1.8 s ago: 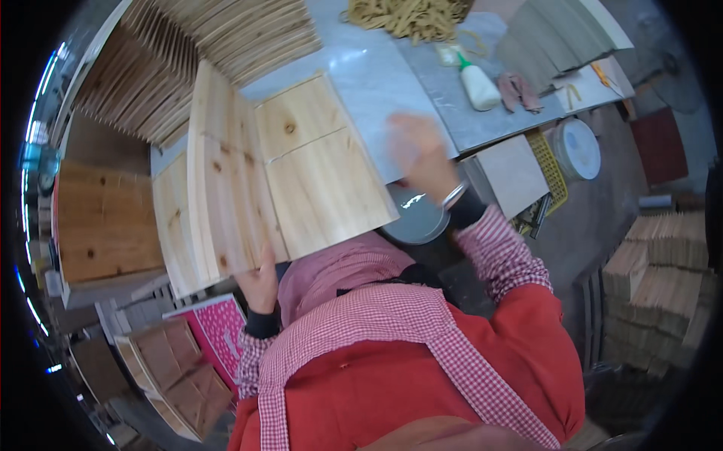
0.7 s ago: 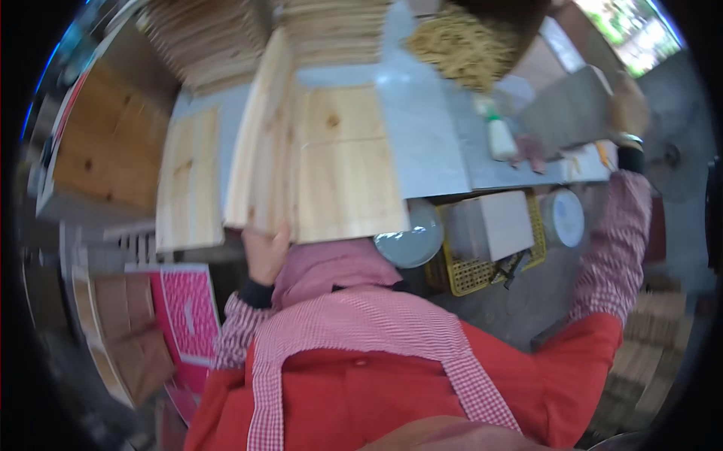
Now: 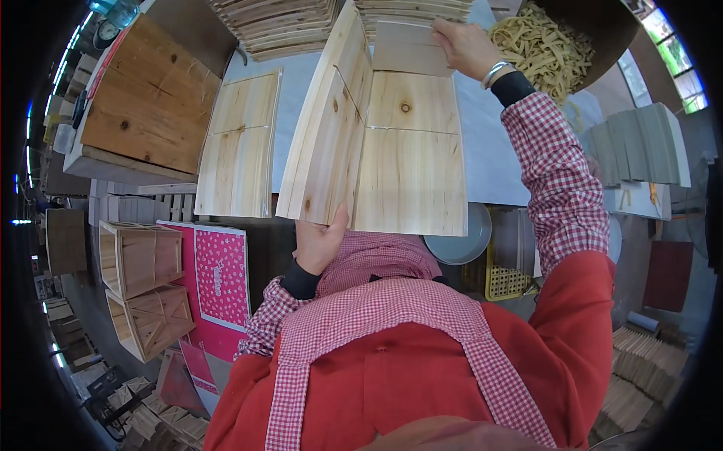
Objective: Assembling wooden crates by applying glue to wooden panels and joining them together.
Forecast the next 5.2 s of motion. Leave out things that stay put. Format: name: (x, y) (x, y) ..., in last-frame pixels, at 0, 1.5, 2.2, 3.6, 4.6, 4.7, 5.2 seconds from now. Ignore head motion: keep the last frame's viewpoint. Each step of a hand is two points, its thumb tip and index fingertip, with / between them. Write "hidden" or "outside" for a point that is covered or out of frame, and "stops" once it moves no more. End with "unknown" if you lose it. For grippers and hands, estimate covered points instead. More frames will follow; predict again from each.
knotty wooden side panel: (330, 130) (335, 130) (332, 128) (322, 109) (342, 134) (339, 136) (336, 138)
larger thin divider board: hidden hidden hidden (548, 240) (431, 112) (422, 116) (414, 113)
left hand: (344, 209)/(333, 190) (347, 219)/(337, 200) (346, 219)/(334, 198) (318, 239)/(310, 208) (362, 227)/(345, 196) (360, 223)/(345, 200) (354, 221)/(346, 216)
right hand: (437, 35)/(437, 30) (418, 35)/(426, 23) (409, 34)/(419, 21) (540, 268)/(537, 278) (489, 99)/(481, 82) (479, 100)/(472, 81) (471, 97)/(461, 78)

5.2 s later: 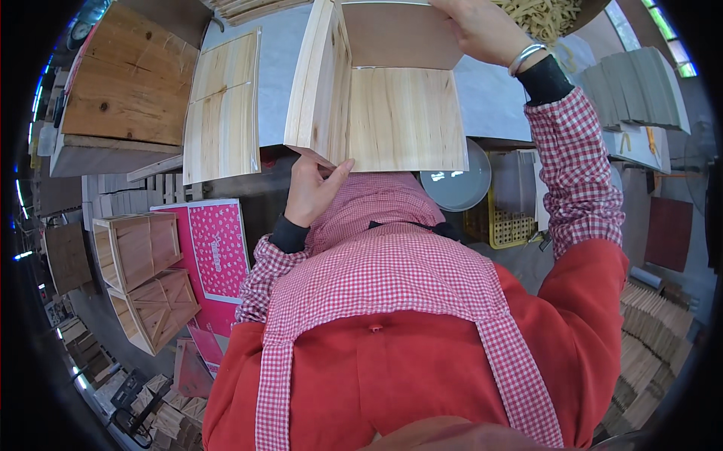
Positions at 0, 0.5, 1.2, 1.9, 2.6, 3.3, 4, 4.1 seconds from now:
knotty wooden side panel: (321, 79) (319, 82) (325, 84) (306, 77) (290, 91) stops
left hand: (348, 165)/(339, 161) (345, 163)/(339, 162) (347, 165)/(341, 165) (360, 157)/(354, 152) (321, 189)/(297, 147) unknown
right hand: (459, 27)/(447, 10) (444, 22)/(440, 9) (423, 19)/(430, 6) (435, 22)/(435, 0) unknown

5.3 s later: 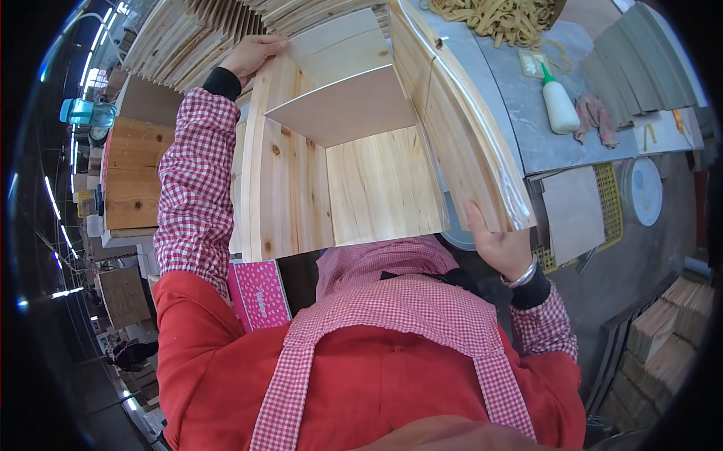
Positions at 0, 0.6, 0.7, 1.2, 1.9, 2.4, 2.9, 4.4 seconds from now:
knotty wooden side panel: (282, 169) (288, 171) (288, 168) (294, 165) (287, 187) (292, 192) (290, 191) hidden
glued wooden side panel: (461, 124) (449, 119) (444, 116) (439, 115) (448, 115) (452, 119) (457, 111) (353, 307)
framed pale wooden panel: (237, 209) (237, 209) (237, 209) (237, 209) (237, 209) (237, 209) (237, 209) (127, 254)
left hand: (285, 44)/(290, 44) (287, 45)/(293, 44) (289, 45)/(294, 45) (297, 43)/(301, 42) (304, 92)/(308, 82) (309, 92)/(311, 84) (273, 76)/(282, 61) (252, 194)/(231, 156)
right hand: (472, 206)/(478, 193) (455, 214)/(464, 207) (452, 215)/(461, 209) (446, 220)/(455, 215) (486, 100)/(471, 89) (432, 53)/(417, 64) (437, 41)/(428, 60) (305, 223)/(225, 200)

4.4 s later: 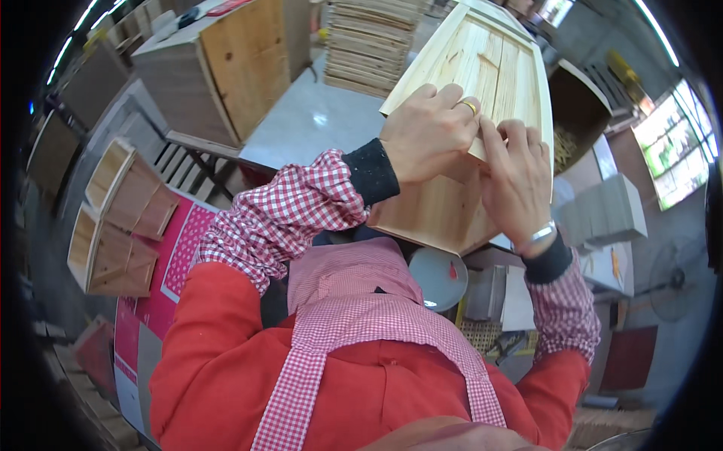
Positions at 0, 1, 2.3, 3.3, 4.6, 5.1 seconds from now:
framed pale wooden panel: (483, 79) (460, 134) (459, 150) stops
yellow rubber band: hidden hidden hidden hidden (346, 183) (446, 162)
left hand: (457, 133)/(475, 110) (407, 180)/(414, 145) (370, 168)/(379, 143) (445, 154)/(450, 104) (329, 225)/(354, 212) (338, 213)/(356, 198)
right hand: (493, 164)/(490, 122) (499, 191)/(479, 157) (507, 223)/(521, 197) (579, 147)/(579, 147) (481, 254)/(484, 257) (486, 230)/(490, 228)

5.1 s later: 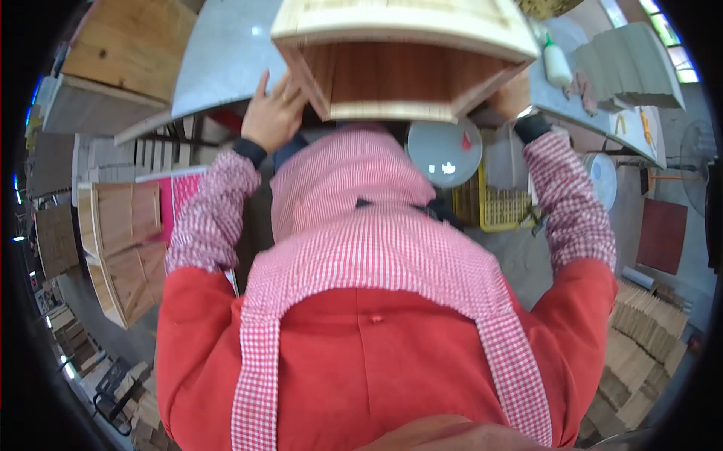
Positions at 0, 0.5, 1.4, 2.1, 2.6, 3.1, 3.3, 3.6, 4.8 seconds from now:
yellow rubber band: (395, 9) (344, 20) outside outside outside outside stops
yellow rubber band: hidden hidden hidden hidden hidden hidden hidden outside (386, 35)
left hand: (291, 115)/(304, 90) (457, 79)/(501, 53) (498, 63)/(524, 43) (301, 62)/(297, 25) (283, 80)/(278, 42) (275, 93)/(263, 55) (275, 97)/(263, 58) (279, 93)/(262, 53) (248, 82)/(222, 76)
right hand: (484, 83)/(489, 80) (485, 58)/(495, 45) (511, 16)/(511, 11) outside outside outside outside outside (581, 96)/(587, 106)

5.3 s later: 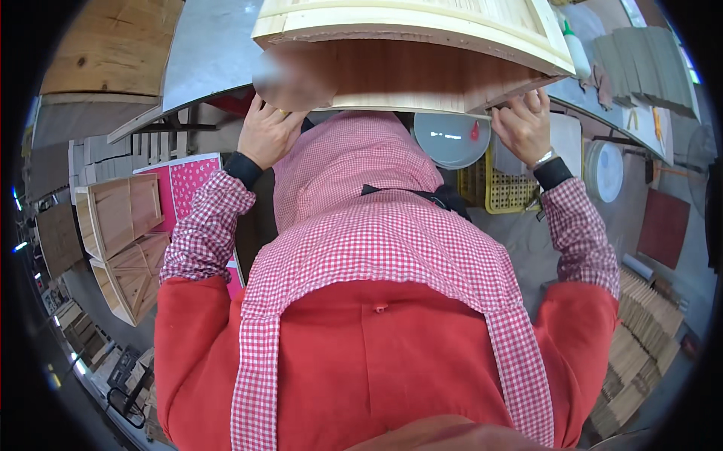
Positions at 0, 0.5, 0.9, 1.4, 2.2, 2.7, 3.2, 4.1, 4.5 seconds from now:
pale wooden panel with a knot: (398, 81) (398, 81) (398, 81) (407, 87) outside outside outside (204, 9) outside
knotty wooden side panel: (305, 69) (305, 69) (305, 69) (311, 79) hidden hidden hidden hidden (140, 15)
glued wooden side panel: (505, 82) (505, 82) (505, 82) (497, 93) outside outside outside hidden hidden
framed pale wooden panel: (412, 14) (412, 14) (412, 14) outside hidden hidden hidden hidden hidden
yellow rubber band: outside outside outside outside outside outside (296, 13) outside outside
yellow rubber band: (407, 14) (415, 25) (421, 34) (421, 34) (387, 43) (378, 39) (333, 55) (297, 69) (329, 55)
left hand: (298, 118)/(309, 101) (289, 114)/(308, 93) outside outside outside outside unknown
right hand: (499, 111)/(505, 115) (495, 113)/(494, 109) outside outside outside outside outside unknown

